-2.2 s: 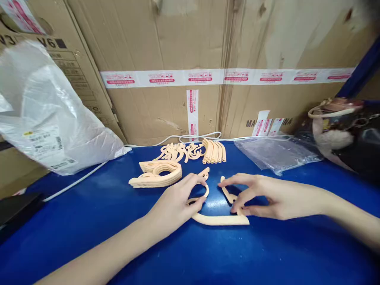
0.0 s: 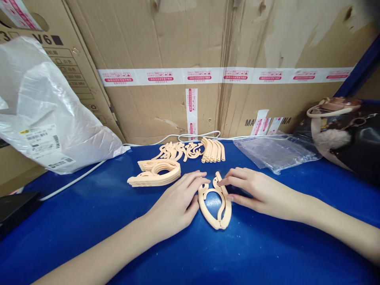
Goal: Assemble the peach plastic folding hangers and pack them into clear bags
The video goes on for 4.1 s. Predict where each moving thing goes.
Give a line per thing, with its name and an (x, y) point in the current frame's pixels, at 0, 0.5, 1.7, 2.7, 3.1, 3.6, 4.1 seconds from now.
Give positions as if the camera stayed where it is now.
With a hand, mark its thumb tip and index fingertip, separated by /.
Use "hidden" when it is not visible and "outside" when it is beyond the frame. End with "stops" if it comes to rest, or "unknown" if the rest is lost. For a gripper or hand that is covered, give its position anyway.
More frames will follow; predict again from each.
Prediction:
peach folding hanger: (214, 203) (216, 201) (212, 189) (212, 189) (212, 192) (166, 151) (156, 163)
left hand: (196, 195)/(212, 184) (213, 218)/(211, 182) (215, 213)/(209, 173) (215, 213)/(209, 173) (205, 207)/(212, 174) (165, 167)/(164, 140) (152, 171)/(154, 151)
right hand: (227, 196)/(219, 190) (229, 187)/(223, 178) (228, 185)/(229, 191) (228, 187)/(228, 193) (227, 193)/(222, 196) (226, 196)/(214, 181) (223, 199)/(209, 180)

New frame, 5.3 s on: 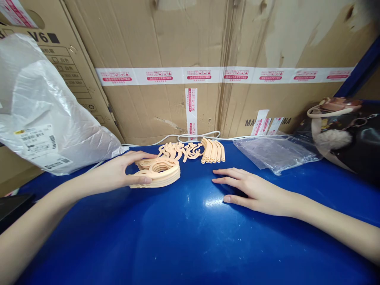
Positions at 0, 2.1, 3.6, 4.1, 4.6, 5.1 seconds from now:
left hand: (155, 176)/(156, 158) (144, 164)/(147, 158) (129, 160)/(136, 154) (128, 160)/(136, 153) (143, 166)/(146, 154) (141, 164)/(144, 154)

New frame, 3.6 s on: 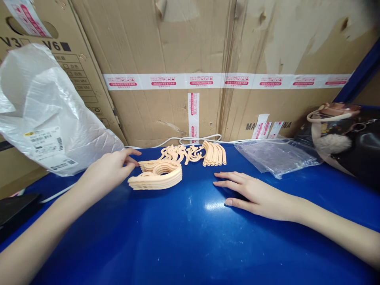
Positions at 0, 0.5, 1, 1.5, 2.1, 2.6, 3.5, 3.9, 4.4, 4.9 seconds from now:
left hand: (133, 162)/(140, 156) (133, 162)/(140, 155) (147, 168)/(150, 157) (145, 166)/(148, 156) (145, 166)/(146, 165) (150, 168)/(147, 166) (152, 156)/(158, 151) (158, 159)/(164, 149) (146, 167)/(146, 166) (144, 167)/(145, 167)

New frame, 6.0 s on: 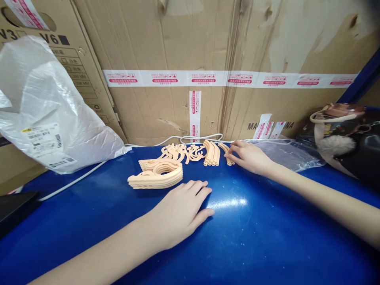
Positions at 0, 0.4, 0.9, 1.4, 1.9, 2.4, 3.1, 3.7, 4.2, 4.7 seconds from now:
peach curved hanger arm: (225, 150) (234, 157) (230, 184) (224, 220) (224, 221) (225, 222) (226, 223) (225, 220) stops
peach curved hanger arm: (228, 149) (236, 154) (231, 179) (221, 212) (220, 214) (221, 215) (221, 215) (220, 213) (222, 211) (223, 211)
peach hanger hook: hidden hidden hidden (199, 151) (199, 151) (199, 151) (193, 152) (203, 147) (224, 185) (226, 185)
left hand: (214, 211)/(213, 193) (211, 207)/(213, 194) (211, 201)/(210, 173) (217, 218)/(211, 213) (214, 226)/(209, 220) (214, 228)/(210, 221) (214, 227)/(210, 219) (212, 224)/(204, 217) (214, 218)/(208, 215) (212, 219)/(211, 218)
right hand: (226, 155)/(228, 156) (238, 161)/(241, 159) (239, 188)/(236, 186) (222, 182)/(214, 172) (195, 153)/(199, 154) (200, 150)/(202, 153) (191, 160)/(195, 158) (206, 157)/(209, 159) (232, 195)/(236, 196) (232, 195)/(240, 196)

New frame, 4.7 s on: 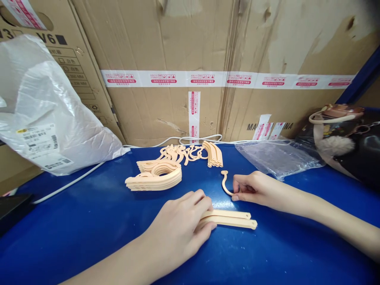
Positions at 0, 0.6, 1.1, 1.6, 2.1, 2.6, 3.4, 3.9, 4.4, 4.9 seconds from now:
peach hanger hook: (225, 187) (225, 186) (226, 186) (226, 186) (227, 187) (233, 192) stops
peach notched hanger clip piece: hidden (167, 151) (171, 151) (169, 151) (174, 140) (209, 198) (208, 190) (204, 191) (206, 194) (206, 194)
left hand: (211, 222)/(210, 221) (174, 142)/(164, 145) (182, 151)/(167, 152) (174, 150)/(171, 149) (179, 135)/(176, 138) (221, 182)/(215, 189) (211, 182)/(212, 181) (193, 198)/(190, 200) (194, 200)/(198, 199) (196, 202)/(200, 206)
right hand: (231, 197)/(240, 197) (233, 194)/(236, 196) (233, 191)/(235, 193) (235, 190)/(235, 192) (236, 189)/(236, 190) (219, 175)/(220, 173) (218, 171)/(221, 173) (210, 185)/(209, 183) (218, 185)/(221, 191) (219, 190)/(222, 192)

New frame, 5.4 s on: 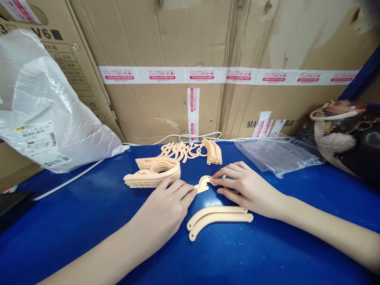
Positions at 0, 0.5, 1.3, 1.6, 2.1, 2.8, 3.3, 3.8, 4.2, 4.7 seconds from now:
peach curved hanger arm: (219, 217) (219, 217) (220, 217) (223, 220) (228, 224) (175, 204) (178, 210) (186, 206) (185, 205) (187, 201)
peach curved hanger arm: (216, 209) (216, 209) (216, 209) (216, 209) (216, 209) (216, 207) (223, 216) stops
peach hanger hook: (231, 189) (231, 189) (231, 186) (228, 188) (221, 183) (220, 176) (221, 178) (224, 173) stops
left hand: (186, 198)/(198, 193) (186, 197)/(197, 186) (200, 230)/(198, 231) (203, 227)/(200, 231) (206, 220)/(199, 218) (197, 218)/(188, 221) (197, 218)/(196, 219) (202, 208)/(204, 203) (196, 215)/(203, 214) (199, 208)/(209, 206)
right hand: (218, 190)/(208, 185) (224, 182)/(210, 179) (230, 173)/(230, 176) (219, 186)/(219, 187) (216, 195)/(216, 197) (217, 183)/(219, 181) (217, 194)/(218, 182) (219, 184)/(219, 175) (219, 185)/(210, 168) (219, 184)/(212, 167)

